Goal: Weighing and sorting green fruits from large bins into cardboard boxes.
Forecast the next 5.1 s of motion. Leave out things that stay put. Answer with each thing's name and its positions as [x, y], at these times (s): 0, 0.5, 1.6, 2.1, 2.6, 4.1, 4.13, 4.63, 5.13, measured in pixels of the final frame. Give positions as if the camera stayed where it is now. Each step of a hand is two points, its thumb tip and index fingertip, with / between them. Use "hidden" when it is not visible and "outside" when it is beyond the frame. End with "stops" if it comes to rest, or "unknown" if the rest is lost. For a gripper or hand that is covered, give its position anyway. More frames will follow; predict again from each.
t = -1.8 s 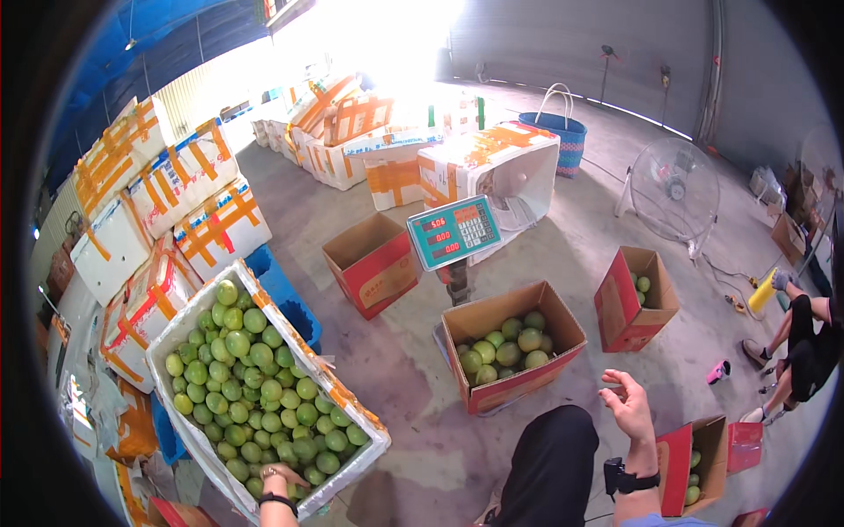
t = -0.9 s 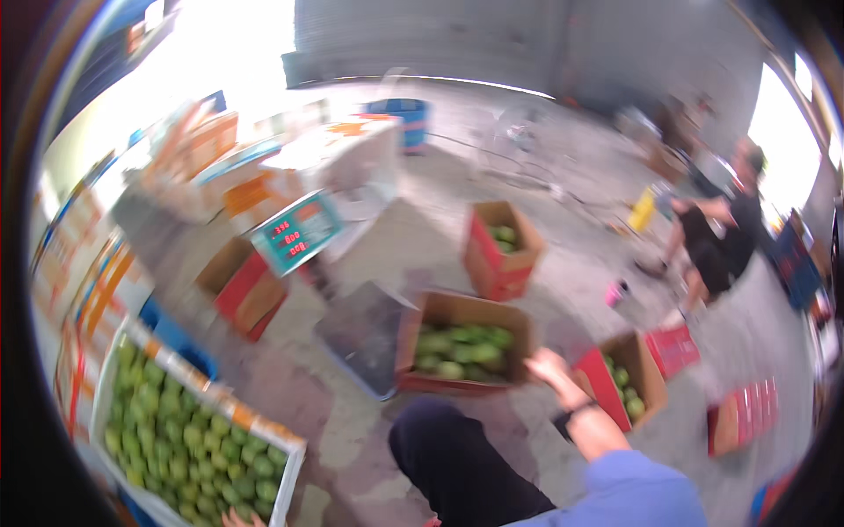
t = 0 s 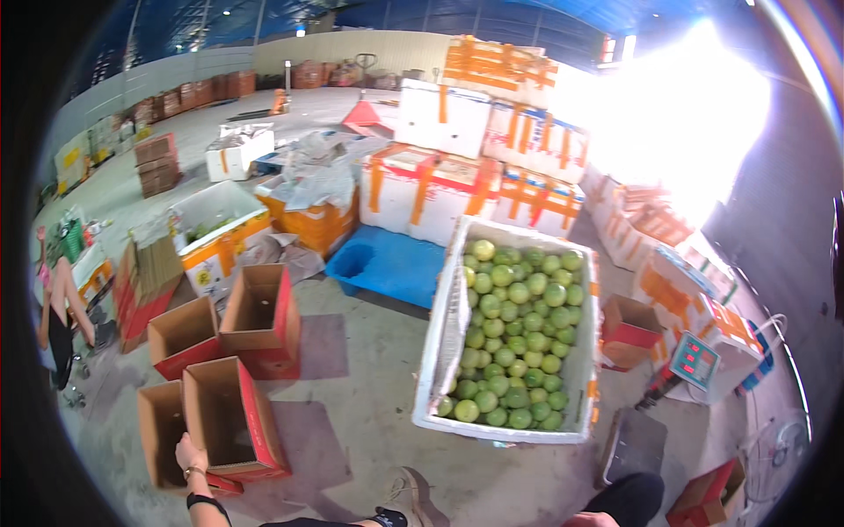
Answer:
red cardboard box: [235, 419] [426, 481] [517, 496] stops
red cardboard box: [169, 435] [263, 426] [431, 487] stops
green fruit: hidden hidden hidden hidden hidden [480, 460] [484, 478] hidden hidden
left hand: [199, 450]/[189, 440] [293, 515]/[270, 495] [373, 290]/[369, 274] [458, 265]/[423, 253] [448, 263]/[438, 253] [484, 460]/[474, 440] [484, 470]/[474, 446] [478, 424]/[477, 374] [480, 426]/[497, 400]
right hand: outside/[569, 525] [561, 509]/[549, 474] [595, 411]/[603, 397] [583, 321]/[591, 315] [591, 321]/[597, 317] [553, 448]/[540, 433] [554, 454]/[541, 439] [526, 433]/[535, 411] [533, 440]/[544, 418]

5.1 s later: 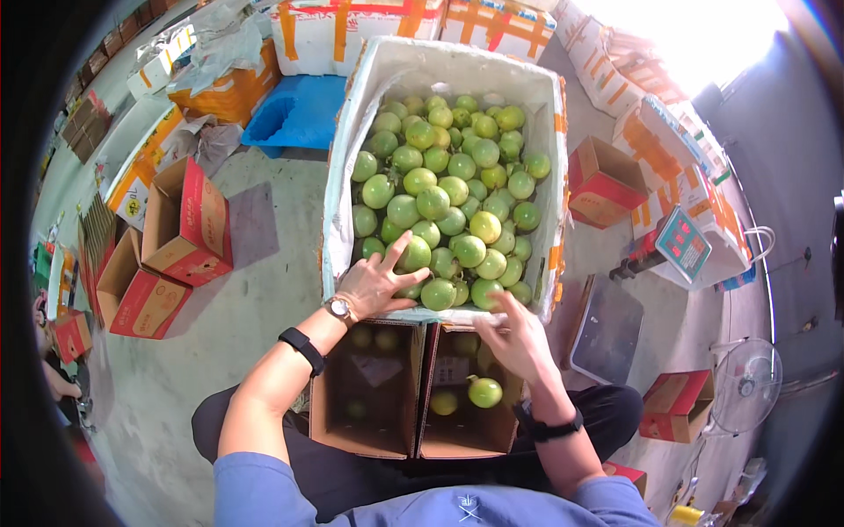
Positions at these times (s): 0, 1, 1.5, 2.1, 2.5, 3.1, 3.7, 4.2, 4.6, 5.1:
red cardboard box: [468, 393] [468, 393] [468, 393] [471, 384] [483, 436] [494, 394] stops
red cardboard box: [367, 390] [367, 390] [367, 390] [369, 370] [378, 422] [378, 390] stops
handful of green fruits: [409, 256] [346, 348] [374, 441] hidden hidden hidden hidden hidden hidden hidden
handful of green fruits: hidden [489, 379] [396, 392] hidden hidden hidden hidden hidden hidden hidden
bunch of green fruits: hidden hidden hidden hidden hidden hidden [439, 234] [433, 243] [437, 244] [444, 255]
left hand: [412, 303]/[428, 270] [296, 307]/[360, 305] [346, 384]/[403, 392] [375, 459]/[378, 453] [388, 452]/[393, 442] [417, 178]/[402, 158] [402, 140]/[370, 135] [394, 152]/[386, 156] [397, 159]/[387, 166] [427, 175]/[428, 207]
right hand: [471, 331]/[488, 298] [476, 383]/[481, 344] [392, 416]/[395, 367] [475, 453]/[471, 443] [510, 458]/[516, 450] [511, 243]/[520, 247] [513, 213]/[497, 216] [510, 202]/[483, 208] [488, 202]/[468, 213] [485, 212]/[463, 226]

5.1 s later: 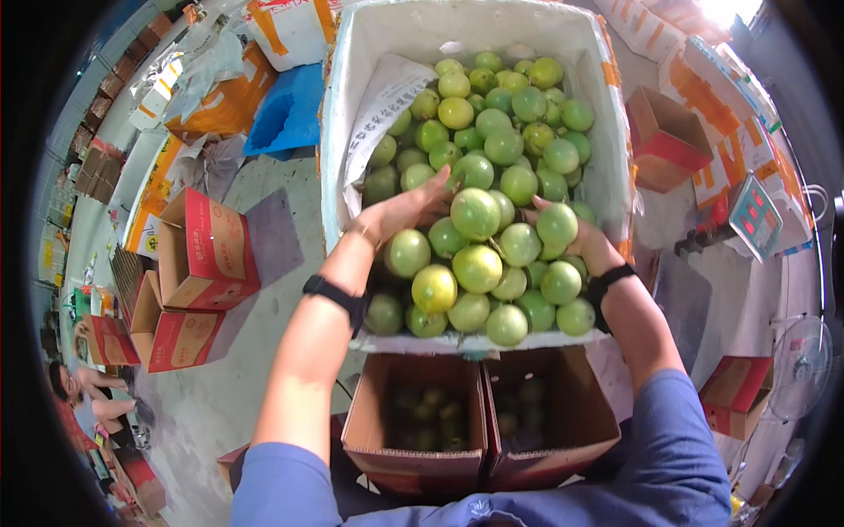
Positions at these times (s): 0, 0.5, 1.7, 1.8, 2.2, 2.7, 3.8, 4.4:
bunch of green fruits: [485, 253] [509, 325] hidden hidden hidden hidden hidden hidden
bunch of green fruits: hidden hidden [479, 258] [478, 260] [477, 259] [483, 273] [500, 345] hidden
left hand: [445, 165]/[457, 199] [435, 269]/[490, 274] [431, 194]/[373, 186] [433, 198]/[377, 197] [441, 207]/[406, 208] [428, 210]/[431, 233] [470, 267]/[500, 276] [442, 398]/[431, 379]
right hand: [530, 198]/[505, 216] [621, 282]/[540, 256] [537, 215]/[553, 204] [535, 214]/[554, 205] [533, 220]/[557, 215] [547, 219]/[552, 229] [565, 318]/[503, 318] [541, 300]/[541, 264]

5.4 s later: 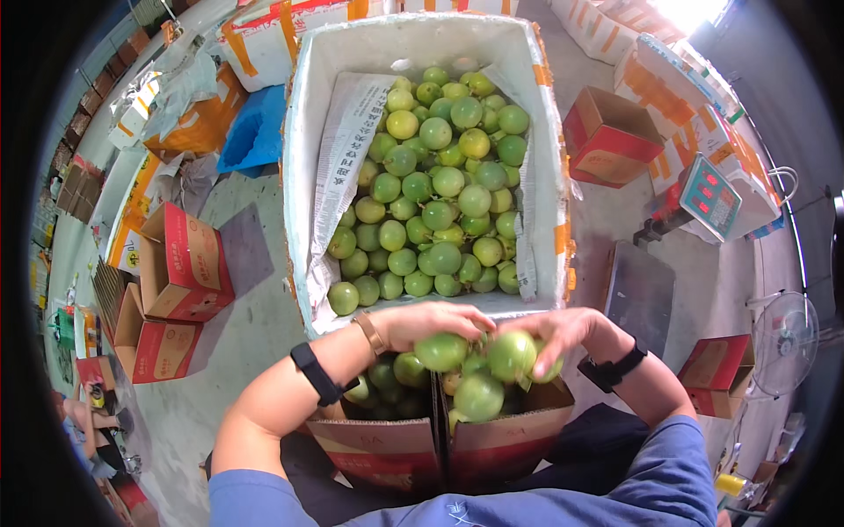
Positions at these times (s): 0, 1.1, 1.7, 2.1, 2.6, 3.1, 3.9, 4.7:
red cardboard box: [504, 422] [508, 465] [671, 314] [670, 320] [670, 320] [670, 320] [670, 323] [636, 504]
red cardboard box: [376, 428] [376, 428] [386, 479] [435, 431] [487, 418] [487, 418] [487, 418] [486, 427]
green fruit: hidden hidden hidden hidden [687, 328] [741, 336] hidden hidden
left hand: [476, 334]/[490, 323] outside/[476, 526] [339, 441]/[325, 436] [402, 420]/[397, 416] [441, 348]/[448, 331] [117, 467]/[105, 423] [475, 443]/[466, 425] [407, 405]/[397, 411]
right hand: [534, 372]/[491, 345] [533, 409]/[537, 404] [724, 335]/[726, 332] [729, 348]/[733, 341] [679, 350]/[683, 322] [724, 357]/[737, 329] [736, 326]/[741, 324] [713, 469]/[714, 471]

